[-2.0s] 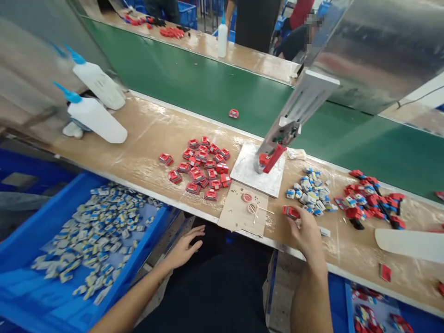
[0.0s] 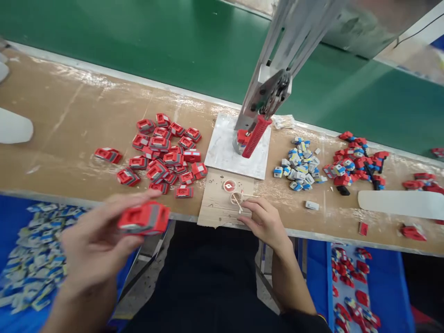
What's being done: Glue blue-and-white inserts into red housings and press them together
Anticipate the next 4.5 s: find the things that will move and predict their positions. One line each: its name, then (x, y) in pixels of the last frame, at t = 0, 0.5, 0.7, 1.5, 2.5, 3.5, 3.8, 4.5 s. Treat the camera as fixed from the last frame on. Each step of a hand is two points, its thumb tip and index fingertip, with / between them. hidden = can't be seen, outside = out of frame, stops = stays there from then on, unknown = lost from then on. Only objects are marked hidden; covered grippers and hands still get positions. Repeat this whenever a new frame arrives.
red housing with grey stripe: (144, 218) (198, 225) (194, 225) (197, 222) (211, 226) (207, 225) (209, 226) (202, 221)
thin wooden glue stick: (237, 216) (237, 200) (234, 196) (243, 202) (215, 225) (222, 226) (222, 228) (259, 202)
left hand: (146, 229)/(144, 199) (196, 234)/(201, 215) (195, 234)/(199, 213) (211, 224)/(204, 210) (217, 235)/(218, 222) (212, 229)/(215, 219) (214, 230)/(218, 220) (207, 226)/(207, 216)
right hand: (240, 214)/(237, 205) (239, 203)/(235, 206) (235, 199)/(232, 202) (246, 202)/(248, 206) (224, 225)/(227, 223) (228, 227)/(225, 233) (227, 230)/(224, 235) (264, 205)/(264, 208)

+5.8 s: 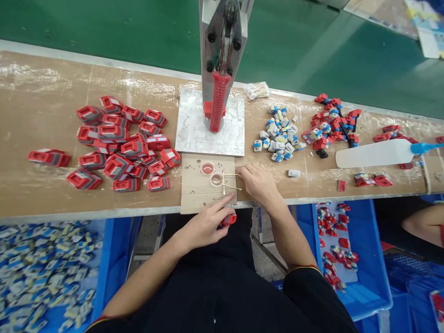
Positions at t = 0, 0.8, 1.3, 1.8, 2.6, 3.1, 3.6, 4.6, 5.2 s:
red housing with grey stripe: (228, 219) (226, 214) (225, 214) (225, 214) (200, 212) (195, 202) (195, 202) (192, 205) (194, 208)
cotton swab: (231, 174) (229, 172) (229, 172) (225, 171) (216, 179) (215, 182) (215, 185) (200, 202) (187, 205)
left hand: (223, 224)/(235, 219) (227, 221)/(231, 212) (227, 220)/(230, 212) (227, 221)/(230, 213) (205, 218)/(207, 207) (201, 209)/(202, 196) (204, 209)/(201, 196) (202, 210)/(199, 198) (203, 212)/(201, 200)
right hand: (239, 173)/(237, 176) (243, 168)/(238, 173) (240, 167)/(240, 173) (234, 163)/(229, 168) (222, 181)/(217, 184) (216, 182)/(216, 185) (230, 187)/(225, 189) (210, 201)/(207, 207) (201, 203)/(198, 211)

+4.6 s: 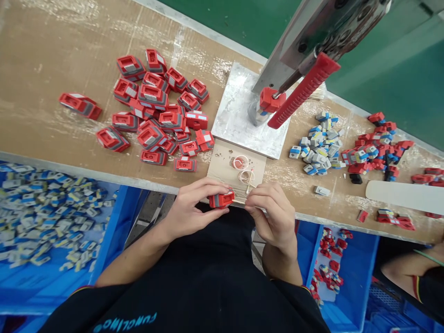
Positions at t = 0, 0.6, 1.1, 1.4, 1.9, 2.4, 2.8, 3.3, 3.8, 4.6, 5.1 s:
red housing with grey stripe: (221, 199) (222, 202) (224, 203) (222, 202) (220, 202) (211, 198) (213, 196) (214, 195) (212, 194) (218, 197) (218, 198)
thin wooden glue stick: (255, 188) (255, 188) (255, 188) (255, 188) (255, 188) (255, 188) (253, 186) (264, 191) (252, 176) (240, 202) (238, 204)
cotton swab: (239, 202) (230, 203) (231, 204) (231, 207) (270, 198) (255, 173) (259, 177) stops
left hand: (229, 206)/(232, 194) (230, 209)/(233, 197) (231, 212)/(234, 198) (229, 209)/(233, 197) (226, 208)/(228, 199) (217, 203)/(218, 193) (219, 204)/(220, 192) (223, 204)/(220, 192) (220, 202)/(218, 191) (226, 205)/(228, 194) (226, 205)/(227, 195)
right hand: (246, 202)/(241, 208) (239, 203)/(233, 210) (242, 204)/(234, 210) (242, 207)/(235, 215) (279, 198)/(275, 203) (264, 176)/(259, 175) (261, 193)/(257, 191) (277, 192)/(269, 194) (259, 178)/(256, 181) (249, 202)/(256, 216) (246, 206)/(254, 219)

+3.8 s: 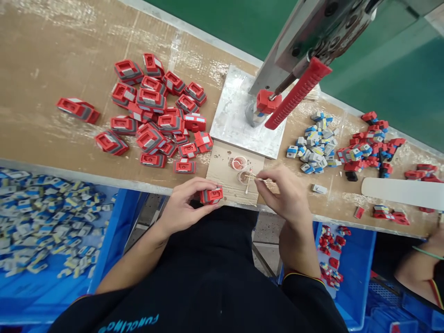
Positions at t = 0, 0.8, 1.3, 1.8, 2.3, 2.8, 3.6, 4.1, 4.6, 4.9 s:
red housing with grey stripe: (212, 195) (218, 198) (218, 199) (217, 199) (217, 200) (219, 201) (199, 186) (200, 181) (228, 189) (223, 192)
blue-and-white insert: hidden hidden hidden hidden hidden hidden hidden (322, 131) (277, 207) (257, 212)
thin wooden glue stick: (251, 176) (240, 202) (237, 204) (234, 206) (238, 199) (232, 202) (258, 185) stops
left hand: (220, 203)/(218, 191) (226, 205)/(227, 195) (226, 206)/(227, 196) (225, 206)/(227, 195) (224, 205)/(226, 196) (226, 207)/(230, 196) (203, 195)/(199, 181) (206, 191)/(201, 171) (231, 204)/(233, 176) (224, 207)/(228, 178)
right hand: (258, 178)/(255, 181) (249, 202)/(256, 215) (246, 205)/(254, 218) (242, 206)/(249, 219) (246, 200)/(254, 214) (241, 202)/(246, 214) (279, 174)/(282, 165) (315, 130)/(302, 131) (263, 208)/(275, 192) (247, 215)/(253, 199)

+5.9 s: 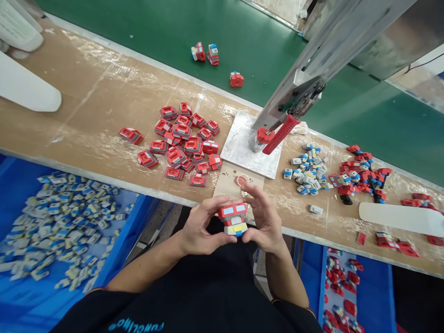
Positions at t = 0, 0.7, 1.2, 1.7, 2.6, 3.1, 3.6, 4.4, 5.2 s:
red housing with grey stripe: (233, 212) (184, 177) (164, 176) (188, 158) (267, 128) (267, 130) (265, 133) stops
blue-and-white insert: (237, 228) (179, 191) (167, 190) (196, 169) hidden hidden hidden hidden hidden
red housing with insert fitted: (264, 136) (264, 136) (264, 136) (288, 144) (344, 116) stops
red press lever: (280, 135) (280, 135) outside (380, 8) outside (281, 132) stops
thin wooden glue stick: (257, 197) (257, 197) (257, 197) (257, 197) (257, 197) (257, 197) (257, 197) (244, 188) (258, 204)
red housing with grey stripe: (214, 162) (214, 162) (214, 162) (214, 162) (214, 162) (214, 162) (214, 162) (204, 158) (225, 201)
left hand: (237, 243)/(233, 201) (171, 194)/(186, 169) (158, 198)/(156, 174) (192, 172)/(183, 155) (266, 141)/(271, 119) (270, 141)/(272, 131) (255, 139)/(263, 122) (205, 173)/(204, 156) (228, 212)/(228, 196)
right hand: (238, 243)/(250, 189) (265, 173)/(270, 155) unknown

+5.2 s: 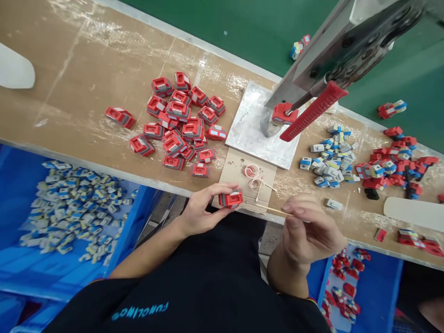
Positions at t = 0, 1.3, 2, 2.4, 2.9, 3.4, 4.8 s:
thin wooden glue stick: (272, 209) (241, 207) (242, 208) (262, 200) (262, 184) (247, 196) (247, 200)
red housing with grey stripe: (230, 199) (232, 205) (229, 209) (226, 202) (224, 196) (230, 202) (230, 203)
left hand: (233, 209)/(234, 192) (234, 215)/(240, 199) (233, 217)/(241, 199) (229, 213)/(234, 195) (227, 203)/(233, 190) (233, 209)/(238, 196) (232, 210)/(239, 197)
right hand: (286, 211)/(290, 209) (252, 207)/(248, 213) (254, 208)/(248, 212) (270, 196)/(268, 201) (267, 185)/(263, 188) (258, 197)/(254, 201) (257, 205)/(252, 208)

